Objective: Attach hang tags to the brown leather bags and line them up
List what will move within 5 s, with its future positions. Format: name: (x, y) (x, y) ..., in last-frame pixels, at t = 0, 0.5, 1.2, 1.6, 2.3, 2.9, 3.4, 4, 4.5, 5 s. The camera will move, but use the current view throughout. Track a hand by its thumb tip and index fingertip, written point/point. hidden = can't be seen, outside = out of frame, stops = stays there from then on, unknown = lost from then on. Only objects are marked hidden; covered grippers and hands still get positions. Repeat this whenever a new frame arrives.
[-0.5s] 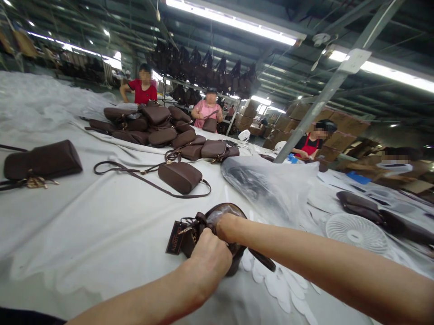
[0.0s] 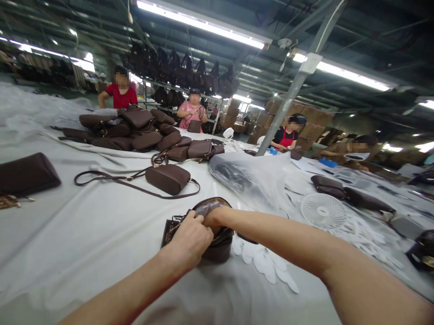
brown leather bag: (212, 237) (216, 242) (229, 249) (230, 248) (233, 251) (236, 259) (218, 251) (217, 260) (222, 266) (222, 266)
left hand: (203, 250)/(204, 247) (201, 242)/(201, 238) (226, 228)/(235, 234) (217, 210)/(214, 215) (241, 249)/(243, 245) (245, 254)/(247, 250) (244, 248)/(241, 253) (223, 228)/(222, 234) (233, 235)/(233, 240) (229, 232)/(227, 236)

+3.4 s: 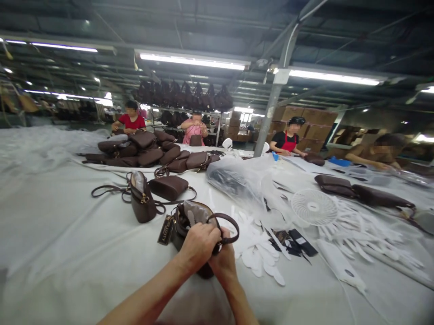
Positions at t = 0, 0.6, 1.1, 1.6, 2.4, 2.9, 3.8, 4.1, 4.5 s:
brown leather bag: (195, 237) (195, 244) (199, 248) (200, 249) (209, 255) (213, 250) (221, 242) stops
left hand: (218, 235)/(217, 240) (201, 218)/(200, 224) (208, 223)/(208, 228) (207, 222)/(207, 227) (211, 224)/(210, 226) (195, 215)/(201, 216) (221, 246)/(222, 241) (227, 252)/(226, 238) (231, 253)/(234, 240)
right hand: (203, 245)/(212, 229) (202, 245)/(209, 239) (207, 249)/(213, 242) (209, 247)/(214, 243) (219, 255)/(219, 247) (231, 256)/(230, 247) (246, 232)/(237, 225) (247, 220)/(243, 223) (247, 216)/(250, 220)

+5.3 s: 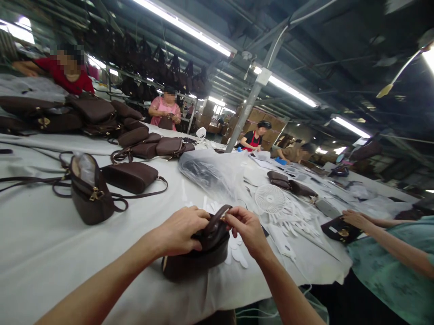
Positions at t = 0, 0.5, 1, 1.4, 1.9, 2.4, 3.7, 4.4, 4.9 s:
brown leather bag: (198, 248) (191, 270) (194, 278) (201, 274) (214, 259) (201, 263) (194, 268) (204, 256) (212, 262)
left hand: (200, 243)/(204, 239) (218, 251)/(222, 254) (226, 263)/(227, 272) (206, 249)/(206, 259) (197, 237)/(198, 246) (191, 252)/(196, 241) (186, 265)/(207, 255) (209, 256)/(210, 242) (216, 254)/(227, 245)
right hand: (225, 216)/(226, 219) (227, 254)/(222, 254) (233, 278)/(243, 250) (217, 261)/(219, 269) (236, 251)/(238, 255) (216, 239)/(205, 233) (211, 245)/(205, 245) (214, 243)/(211, 241) (233, 232)/(219, 219)

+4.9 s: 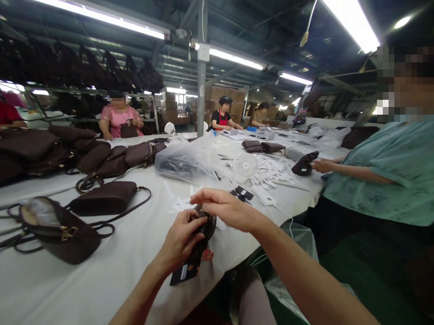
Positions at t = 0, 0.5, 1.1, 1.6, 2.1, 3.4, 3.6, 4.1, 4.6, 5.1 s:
brown leather bag: (198, 240) (197, 230) (194, 227) (194, 233) stops
left hand: (203, 232)/(210, 221) (194, 228)/(199, 220) (190, 228)/(196, 221) (192, 205)/(192, 211) (192, 235)/(194, 212) (196, 232)/(201, 232) (193, 232)/(196, 231) stops
right hand: (205, 209)/(191, 203) (210, 215)/(203, 214) (196, 215)/(194, 219) (193, 212)/(196, 215) (193, 213)/(197, 216) (198, 216)/(196, 218) (196, 214)/(195, 214) (192, 215)/(190, 216) (192, 211)/(191, 215) (198, 207)/(198, 206)

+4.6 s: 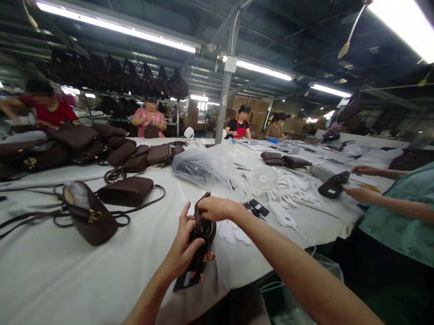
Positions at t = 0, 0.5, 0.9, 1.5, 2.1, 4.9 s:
brown leather bag: (90, 214) (90, 214) (90, 214) (90, 214) (90, 214) (157, 240)
left hand: (203, 238)/(202, 237) (203, 239)/(205, 235) (205, 239)/(210, 240) (205, 246)/(191, 220) (199, 248)/(197, 231) (149, 234)/(125, 218)
right hand: (203, 216)/(201, 220) (209, 213)/(210, 212) (207, 217)/(208, 215) (202, 222)/(207, 219) (187, 240)/(194, 238) (172, 289)/(178, 217)

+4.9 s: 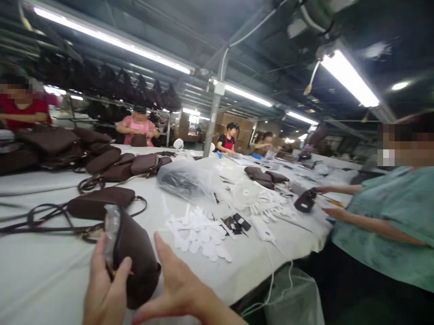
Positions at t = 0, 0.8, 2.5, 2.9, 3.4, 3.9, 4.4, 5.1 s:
brown leather bag: (132, 257) (171, 249) (171, 250) (167, 254) (167, 254) (167, 254) (160, 252) (159, 252)
black hang tag: hidden hidden (249, 203) (213, 262) (188, 273) (164, 283) (161, 277) (156, 247)
left hand: (125, 250)/(100, 232) (146, 267)/(149, 259) (174, 272)/(185, 259) (176, 285)/(178, 239) (160, 289)/(167, 284) (138, 248)/(144, 240) (133, 248)/(143, 235) (122, 242)/(129, 237)
right hand: (143, 316)/(158, 231) (198, 247)/(193, 234) (255, 204)/(254, 209) (223, 253)/(226, 257) (181, 306)/(174, 275) (157, 250)/(157, 253) (140, 242)/(149, 248) (145, 224)/(149, 228)

